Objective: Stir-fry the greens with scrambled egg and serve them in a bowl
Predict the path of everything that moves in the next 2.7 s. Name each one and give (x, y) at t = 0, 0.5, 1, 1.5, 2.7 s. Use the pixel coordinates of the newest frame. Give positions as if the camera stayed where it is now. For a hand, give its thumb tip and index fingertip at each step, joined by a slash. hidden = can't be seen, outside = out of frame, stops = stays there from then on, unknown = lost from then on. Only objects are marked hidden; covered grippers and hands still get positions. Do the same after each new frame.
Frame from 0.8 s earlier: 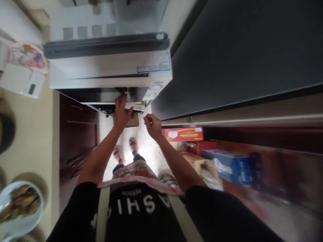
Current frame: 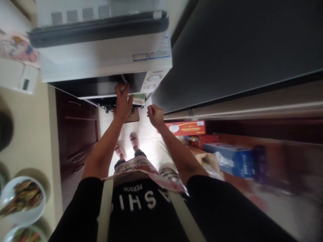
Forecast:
left hand: (134, 94)/(130, 84) (140, 93)/(137, 83) (125, 124)/(123, 118) (109, 141)/(106, 138) (108, 140)/(104, 137)
right hand: (148, 107)/(147, 110) (152, 105)/(150, 110) (148, 87)/(149, 89) unknown

